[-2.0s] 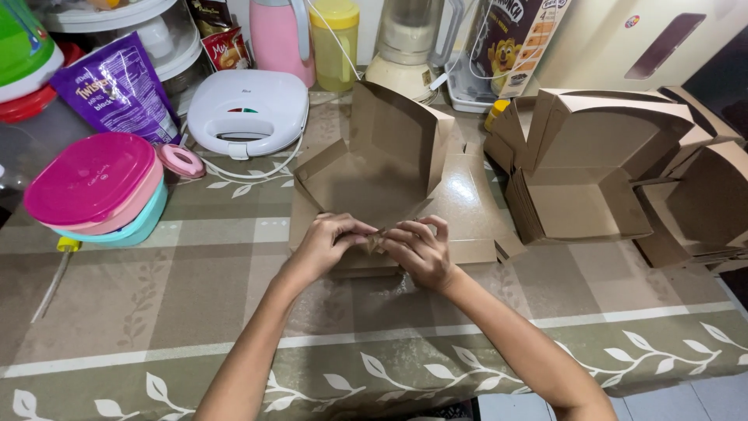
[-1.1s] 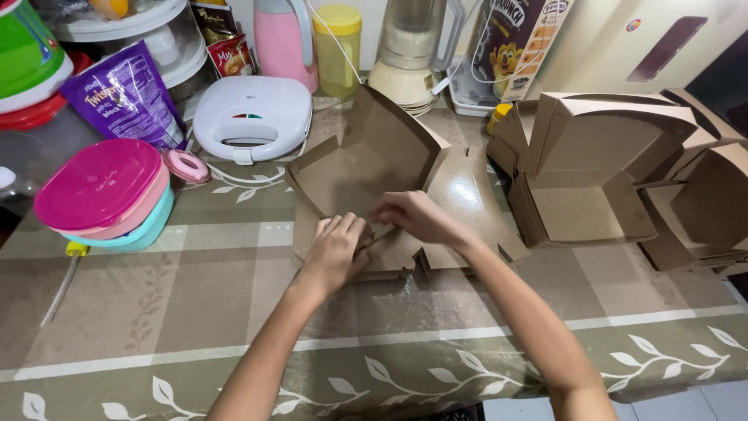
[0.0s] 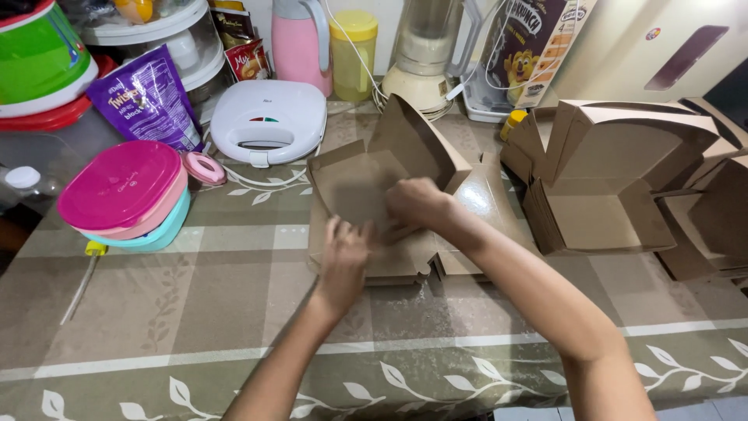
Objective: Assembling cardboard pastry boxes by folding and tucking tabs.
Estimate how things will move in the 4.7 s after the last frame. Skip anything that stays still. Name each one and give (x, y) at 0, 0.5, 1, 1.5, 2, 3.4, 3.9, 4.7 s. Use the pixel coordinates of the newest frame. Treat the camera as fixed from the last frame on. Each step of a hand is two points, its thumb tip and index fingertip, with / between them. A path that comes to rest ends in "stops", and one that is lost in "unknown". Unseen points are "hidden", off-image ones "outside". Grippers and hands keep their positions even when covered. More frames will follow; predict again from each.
brown cardboard pastry box: (383, 178) (425, 173) (411, 178) (415, 185) (417, 205) (405, 173) (409, 170) (406, 165)
stack of nested cardboard pastry boxes: (614, 179) (614, 179) (614, 179) (614, 179) (614, 179) (614, 179) (614, 179) (635, 128)
left hand: (363, 253)/(367, 231) (384, 214)/(343, 194) (363, 217)/(356, 184) (359, 172)/(362, 182) (361, 177)/(363, 186) (383, 200)/(374, 180) (387, 221)/(384, 219) (376, 215)/(369, 215)
right hand: (394, 217)/(401, 213) (384, 231)/(386, 227) (461, 183)/(475, 159) (456, 149)/(458, 154) (468, 168)/(480, 157) outside/(364, 402) (570, 274)/(568, 233) (587, 148)/(598, 138)

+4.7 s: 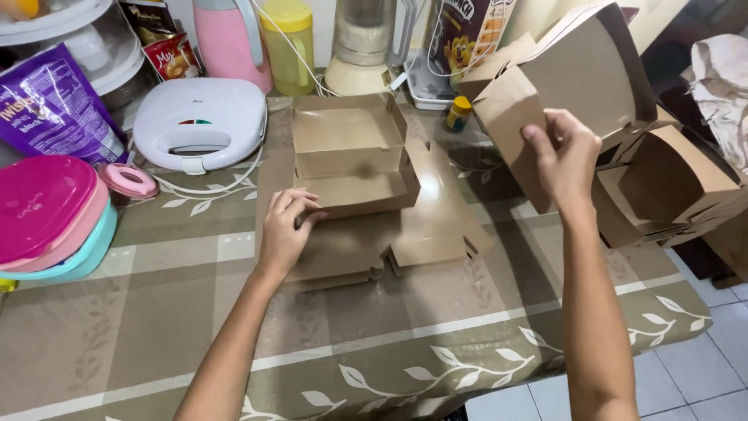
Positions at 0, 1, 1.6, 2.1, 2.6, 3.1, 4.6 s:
stack of nested cardboard pastry boxes: (563, 108) (497, 141) stops
right hand: (524, 129)/(533, 119) (438, 182)/(435, 182) (441, 184)/(434, 181) (441, 186)/(433, 182) (442, 186)/(431, 180) (442, 183)/(431, 178) (445, 207)/(449, 197)

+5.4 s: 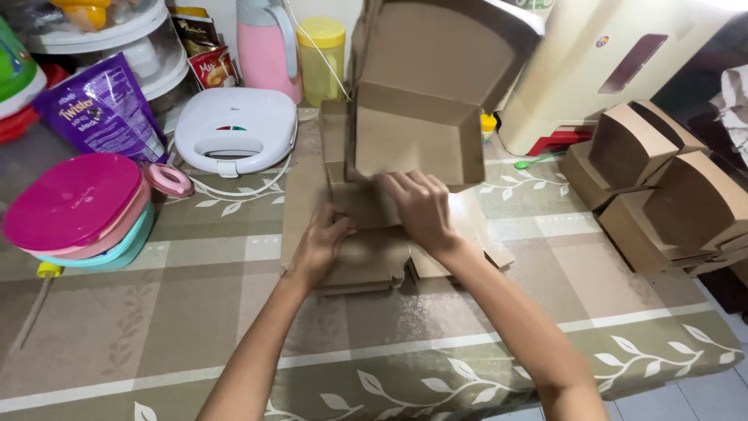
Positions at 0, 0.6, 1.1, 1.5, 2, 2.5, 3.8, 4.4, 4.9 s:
stack of nested cardboard pastry boxes: (430, 103) (387, 133) (389, 138) (394, 145) (391, 147) (374, 149) (341, 141) (344, 143) (357, 142)
left hand: (352, 224)/(354, 230) (340, 224)/(333, 217) (334, 155)/(319, 150) (330, 171)/(326, 163) (330, 153)/(315, 140) (335, 176)/(330, 169) (297, 185)/(299, 185) (303, 188)/(303, 189) (309, 178)/(310, 177)
right hand: (388, 180)/(381, 182) (382, 215)/(375, 215) (434, 160)/(454, 150) (445, 169)/(449, 157) (442, 171)/(449, 159) (448, 156)/(439, 151) (440, 154)/(435, 125) (458, 161)/(442, 137) (441, 154)/(443, 127)

